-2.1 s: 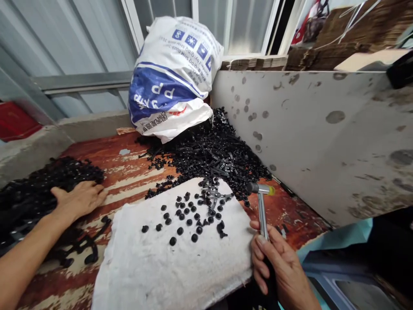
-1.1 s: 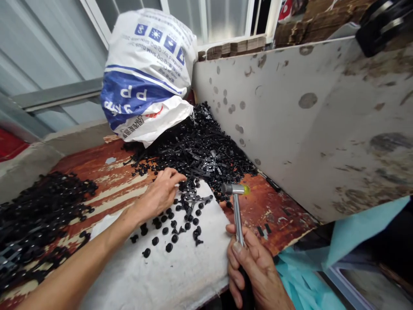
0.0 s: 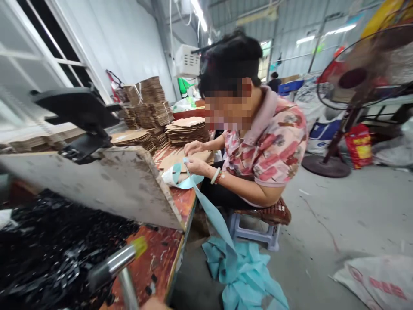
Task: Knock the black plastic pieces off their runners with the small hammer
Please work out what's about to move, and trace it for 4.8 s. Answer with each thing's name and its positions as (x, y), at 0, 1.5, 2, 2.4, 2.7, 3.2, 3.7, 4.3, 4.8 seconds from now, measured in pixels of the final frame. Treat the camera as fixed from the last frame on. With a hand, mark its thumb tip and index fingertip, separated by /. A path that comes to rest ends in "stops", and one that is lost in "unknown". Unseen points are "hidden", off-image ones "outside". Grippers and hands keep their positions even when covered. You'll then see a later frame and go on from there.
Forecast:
small hammer with yellow and black tips: hidden (170, 281) (188, 287) (210, 294) outside outside outside outside outside

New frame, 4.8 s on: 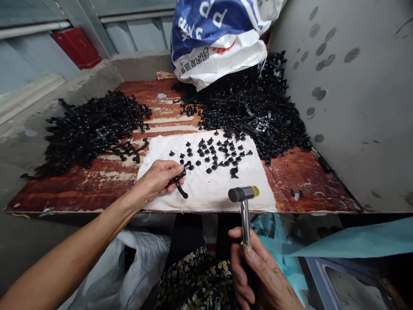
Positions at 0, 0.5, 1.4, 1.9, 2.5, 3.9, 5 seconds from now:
small hammer with yellow and black tips: (246, 232) (245, 232) (245, 218) (238, 205) (208, 170) (214, 162) (209, 157)
black plastic lattice linkage: (177, 180) (177, 180) (177, 181) (175, 178) (175, 181) (194, 195) (200, 181)
left hand: (188, 167)/(182, 174) (187, 167)/(183, 174) (185, 167)/(181, 175) (186, 166)/(180, 174) (185, 168)/(180, 176) (194, 186)/(186, 175) (191, 176)/(192, 180)
right hand: (246, 245)/(228, 236) (246, 244)/(228, 236) (248, 223)/(234, 202) (243, 221)/(233, 195) (229, 193)/(207, 167) (208, 180)/(212, 182) (203, 170)/(207, 176)

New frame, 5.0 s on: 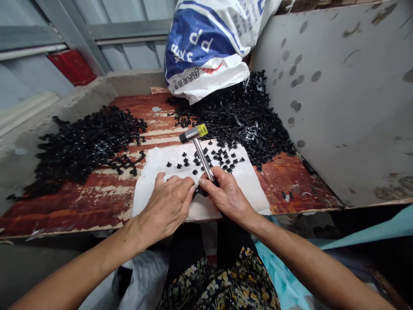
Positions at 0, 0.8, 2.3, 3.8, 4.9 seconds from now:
small hammer with yellow and black tips: (205, 166) (237, 179) (220, 174) (220, 168) (259, 189)
black plastic lattice linkage: (198, 190) (189, 175) (189, 173) (185, 176) (199, 190)
left hand: (189, 186)/(190, 189) (188, 169)/(180, 178) (186, 170)/(180, 178) (185, 172)/(179, 183) (200, 179)/(192, 190)
right hand: (201, 179)/(205, 184) (230, 189)/(229, 192) (235, 194)/(218, 169) (226, 184)/(213, 167) (248, 195)/(248, 196)

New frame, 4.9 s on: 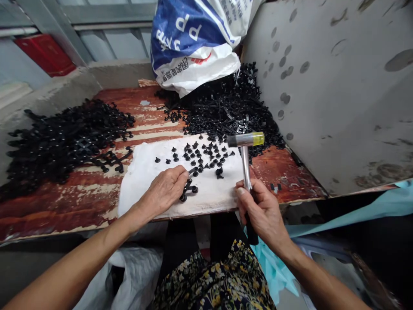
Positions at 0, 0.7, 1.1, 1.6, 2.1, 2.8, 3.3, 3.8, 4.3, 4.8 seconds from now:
small hammer with yellow and black tips: (247, 183) (251, 180) (251, 179) (251, 179) (251, 179) (250, 179) (221, 175) (219, 172) (214, 183) (234, 182)
black plastic lattice linkage: (188, 185) (187, 185) (187, 184) (187, 184) (187, 184) (186, 182) (187, 180) (187, 182) (186, 183) (203, 200)
left hand: (188, 173)/(181, 185) (188, 173)/(180, 185) (189, 173)/(179, 185) (189, 173)/(180, 185) (188, 173)/(179, 185) (186, 172)/(180, 182) (184, 173)/(180, 181) (184, 174)/(181, 182) (182, 175)/(178, 183) (188, 186)/(188, 188)
right hand: (236, 188)/(237, 189) (240, 183)/(243, 184) (240, 184)/(242, 185) (240, 183)/(242, 184) (240, 183)/(243, 185) (240, 183)/(241, 185) (235, 198)/(218, 171) (237, 197)/(220, 168) (231, 199)/(214, 177) (219, 193)/(222, 193)

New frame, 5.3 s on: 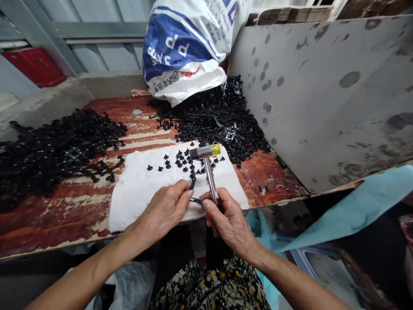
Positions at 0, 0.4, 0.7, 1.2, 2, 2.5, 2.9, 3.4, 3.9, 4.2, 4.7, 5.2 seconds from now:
small hammer with yellow and black tips: (212, 187) (241, 182) (241, 180) (241, 179) (242, 179) (228, 179) (212, 180) (226, 173) (222, 175) (249, 172) (251, 171) (252, 169)
black plastic lattice linkage: (193, 195) (187, 188) (187, 189) (185, 190) (183, 189) (185, 188) (188, 188) (190, 188) (188, 188) (126, 114) (140, 116) (140, 116)
left hand: (190, 190)/(184, 200) (190, 180)/(181, 193) (191, 180)/(182, 192) (191, 180)/(182, 191) (191, 179)/(182, 191) (192, 179)/(180, 189) (191, 179)/(181, 189) (190, 180)/(181, 190) (187, 178)/(181, 187) (119, 106)/(113, 107) (189, 167)/(189, 173) (180, 165)/(178, 171)
right hand: (206, 198)/(206, 201) (232, 186)/(234, 191) (231, 184)/(233, 190) (232, 185)/(234, 190) (233, 185)/(235, 189) (231, 192)/(224, 173) (229, 198)/(211, 175) (231, 194)/(214, 166) (231, 187)/(219, 168) (246, 164)/(248, 156) (248, 162)/(250, 155) (248, 163)/(251, 156)

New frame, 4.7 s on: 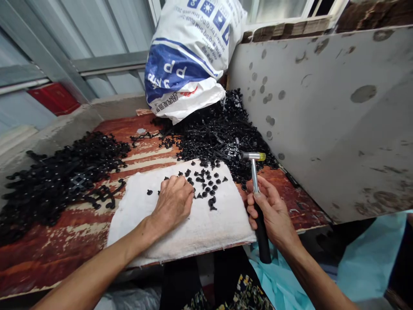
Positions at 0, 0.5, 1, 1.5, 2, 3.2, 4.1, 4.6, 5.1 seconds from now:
small hammer with yellow and black tips: (257, 197) (258, 195) (260, 195) (267, 197) (272, 196) (286, 224) (226, 252) (244, 238) (242, 236)
black plastic lattice linkage: hidden hidden hidden (215, 145) (222, 130) (238, 225) (181, 238) (175, 224) (176, 223)
left hand: (189, 191)/(190, 197) (179, 190)/(179, 196) (186, 155)/(186, 158) (208, 145)/(209, 140) (215, 128)/(209, 124) (230, 227)/(216, 211) (198, 223)/(184, 230) (188, 209)/(179, 220) (187, 207)/(178, 218)
right hand: (252, 189)/(256, 177) (253, 190)/(257, 177) (255, 189)/(257, 183) (263, 187)/(255, 185) (270, 188)/(258, 189) (269, 232)/(267, 231) (215, 264)/(211, 267) (232, 246)/(233, 246) (232, 245)/(231, 245)

